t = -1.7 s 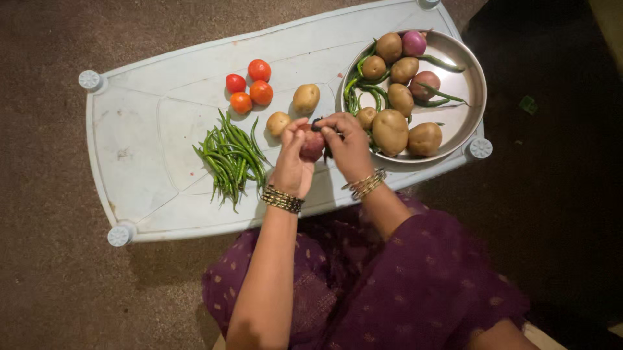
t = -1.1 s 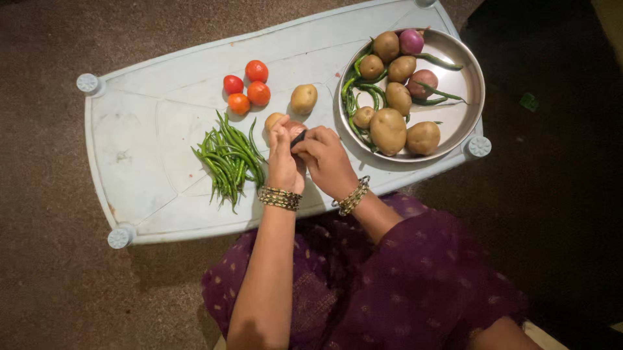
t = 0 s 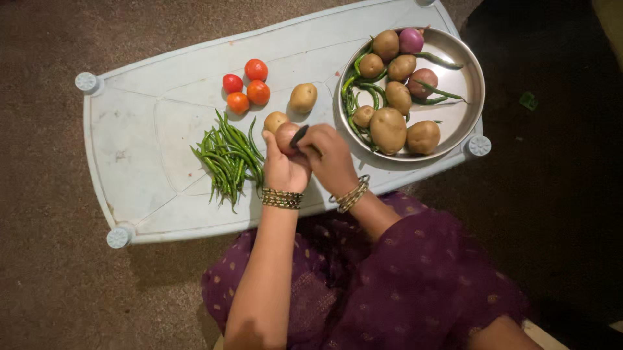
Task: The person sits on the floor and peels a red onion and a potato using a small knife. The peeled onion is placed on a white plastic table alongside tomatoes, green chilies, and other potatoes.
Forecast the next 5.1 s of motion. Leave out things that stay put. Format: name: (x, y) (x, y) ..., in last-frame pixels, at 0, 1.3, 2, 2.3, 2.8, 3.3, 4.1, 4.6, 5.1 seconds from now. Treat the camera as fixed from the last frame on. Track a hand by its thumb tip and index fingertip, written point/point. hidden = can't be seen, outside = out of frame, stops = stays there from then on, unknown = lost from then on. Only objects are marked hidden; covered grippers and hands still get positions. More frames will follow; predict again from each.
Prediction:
reddish-brown onion: (289, 138) (291, 135) (306, 139) (290, 133) (308, 144) (303, 141) (304, 143) (290, 138) (303, 143)
small black cloth: (300, 135) (290, 144) (317, 129) (292, 140) (308, 127) (310, 127) (318, 138) (293, 138) (317, 138)
left hand: (262, 132)/(293, 125) (269, 130)/(283, 119) (289, 131)/(293, 124) (274, 129)/(282, 121) (293, 128)/(305, 123) (286, 128)/(295, 125) (284, 128)/(303, 123) (270, 131)/(285, 124) (292, 133)/(296, 122)
right hand: (303, 147)/(304, 143) (293, 163)/(286, 153) (321, 131)/(317, 125) (293, 158)/(290, 151) (318, 132)/(313, 128) (317, 131)/(314, 126) (318, 133)/(317, 126) (295, 156)/(291, 148) (317, 131)/(313, 127)

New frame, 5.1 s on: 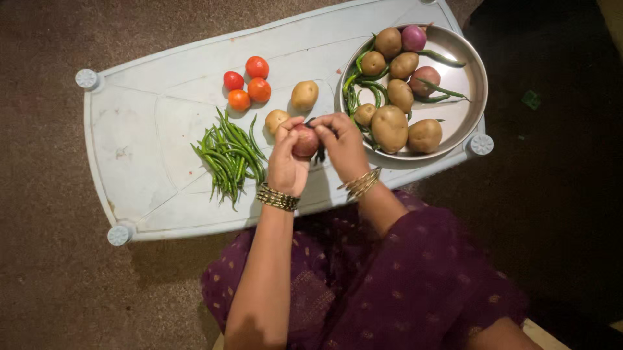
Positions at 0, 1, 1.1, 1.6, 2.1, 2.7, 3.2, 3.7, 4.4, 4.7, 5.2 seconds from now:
reddish-brown onion: (304, 141) (305, 139) (309, 138) (292, 130) (309, 140) (318, 161) (341, 140) (331, 154) (316, 166) (310, 159) (316, 146)
small black cloth: (317, 136) (316, 134) (324, 139) (297, 135) (322, 136) (314, 175) (327, 144) (316, 160) (316, 150) (330, 139) (318, 131)
left hand: (292, 131)/(297, 119) (289, 127)/(295, 118) (298, 129)/(299, 121) (276, 125)/(285, 122) (300, 133)/(301, 124) (336, 216)/(294, 169) outside (469, 349)/(484, 302) (307, 158)/(309, 142) (300, 150)/(308, 146) (305, 140)/(306, 129)
right hand: (318, 129)/(314, 125) (319, 128)/(315, 123) (323, 123)/(317, 121) (300, 150)/(297, 143) (324, 130)/(318, 122) (320, 142)/(313, 144) (345, 126)/(344, 126) (337, 143)/(341, 146) (323, 147)/(314, 143) (334, 133)/(332, 121) (324, 128)/(320, 125)

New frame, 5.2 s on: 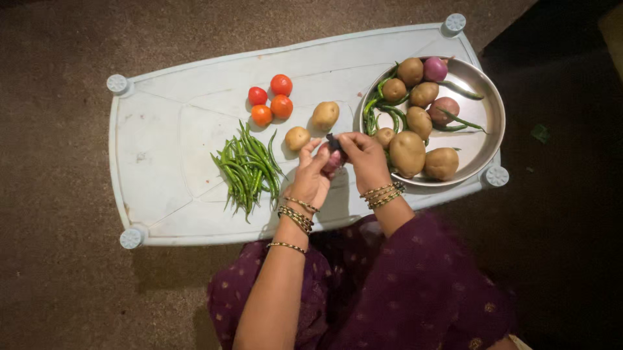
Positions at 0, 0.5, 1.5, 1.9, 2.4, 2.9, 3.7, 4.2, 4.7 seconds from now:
reddish-brown onion: (331, 158) (314, 153) (308, 149) (328, 157) (319, 160) (316, 162) (309, 150) (326, 159) (313, 156)
small black cloth: (334, 144) (320, 154) (319, 151) (338, 143) (344, 144) (325, 152) (311, 161) (332, 144) (321, 149)
left hand: (321, 151)/(322, 141) (304, 145)/(310, 136) (290, 145)/(302, 137) (317, 151)/(323, 139) (313, 155)/(313, 142) (309, 154)/(310, 142) (296, 146)/(302, 139) (318, 152)/(319, 142) (297, 147)/(307, 141)
right hand: (340, 142)/(337, 139) (319, 164)/(319, 157) (322, 161)/(327, 155) (342, 149)/(340, 140) (354, 145)/(350, 126) (327, 157)/(326, 147) (312, 175)/(311, 167) (339, 146)/(336, 141) (325, 161)/(325, 153)

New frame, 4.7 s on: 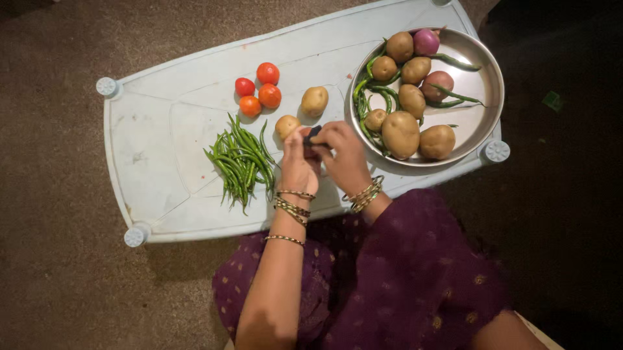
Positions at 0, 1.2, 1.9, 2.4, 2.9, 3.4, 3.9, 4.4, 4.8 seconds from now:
small black cloth: (312, 135) (314, 137) (330, 135) (305, 147) (326, 135) (311, 139) (302, 151) (330, 132) (320, 132)
left hand: (292, 136)/(302, 129) (293, 135)/(300, 126) (310, 141)/(304, 130) (288, 135)/(295, 128) (300, 135)/(306, 126) (298, 135)/(302, 129) (287, 134)/(295, 130) (314, 140)/(314, 129) (294, 134)/(305, 127)
right hand: (318, 147)/(317, 139) (314, 152)/(311, 142) (333, 133)/(329, 127) (307, 158)/(309, 149) (327, 136)/(328, 130) (316, 146)/(315, 138) (310, 155)/(308, 144) (333, 127)/(328, 122) (326, 136)/(328, 129)

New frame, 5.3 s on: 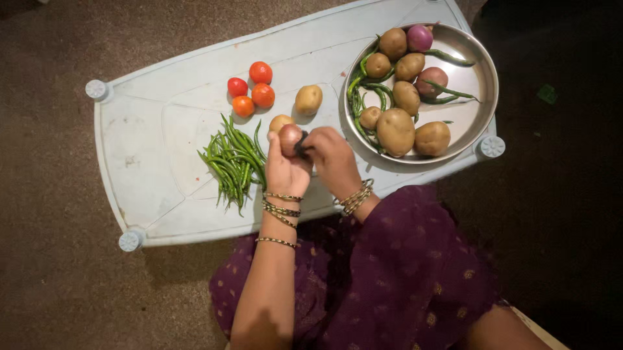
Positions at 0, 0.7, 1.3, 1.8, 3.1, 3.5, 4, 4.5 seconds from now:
reddish-brown onion: (291, 139) (304, 143) (303, 143) (312, 142) (312, 145) (295, 139) (310, 145) (303, 145)
small black cloth: (302, 143) (313, 133) (304, 142) (323, 127) (323, 134) (300, 151) (326, 142) (310, 153)
left hand: (270, 134)/(291, 127) (289, 134)/(299, 128) (289, 135)/(296, 128) (304, 138)/(301, 128) (313, 140)/(308, 129) (273, 136)/(293, 128) (289, 134)/(305, 129) (283, 136)/(294, 127)
right hand: (309, 151)/(309, 143) (317, 137)/(316, 129) (310, 148)/(307, 138) (328, 127)/(327, 122) (327, 131)/(324, 126) (306, 159)/(305, 151) (328, 136)/(324, 127) (312, 146)/(307, 138)

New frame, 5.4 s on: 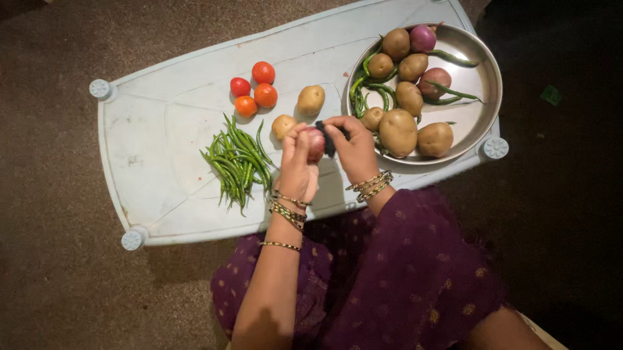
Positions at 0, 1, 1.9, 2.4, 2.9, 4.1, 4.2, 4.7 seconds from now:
reddish-brown onion: (311, 144) (314, 145) (302, 139) (317, 145) (295, 137) (301, 140) (305, 145) (315, 146)
small black cloth: (326, 138) (329, 136) (300, 155) (328, 135) (303, 153) hidden hidden (324, 132)
left hand: (299, 134)/(304, 126) (302, 137)/(308, 128) (283, 135)/(294, 126) (310, 140)/(303, 130) (282, 134)/(286, 131) (281, 137)/(297, 124) (280, 136)/(304, 125) (307, 139)/(308, 131)
right hand: (328, 130)/(326, 124) (329, 132)/(325, 125) (307, 158)/(300, 148) (331, 130)/(323, 126) (309, 159)/(304, 149) (306, 156)/(302, 148) (310, 150)/(306, 142) (328, 132)/(322, 128)

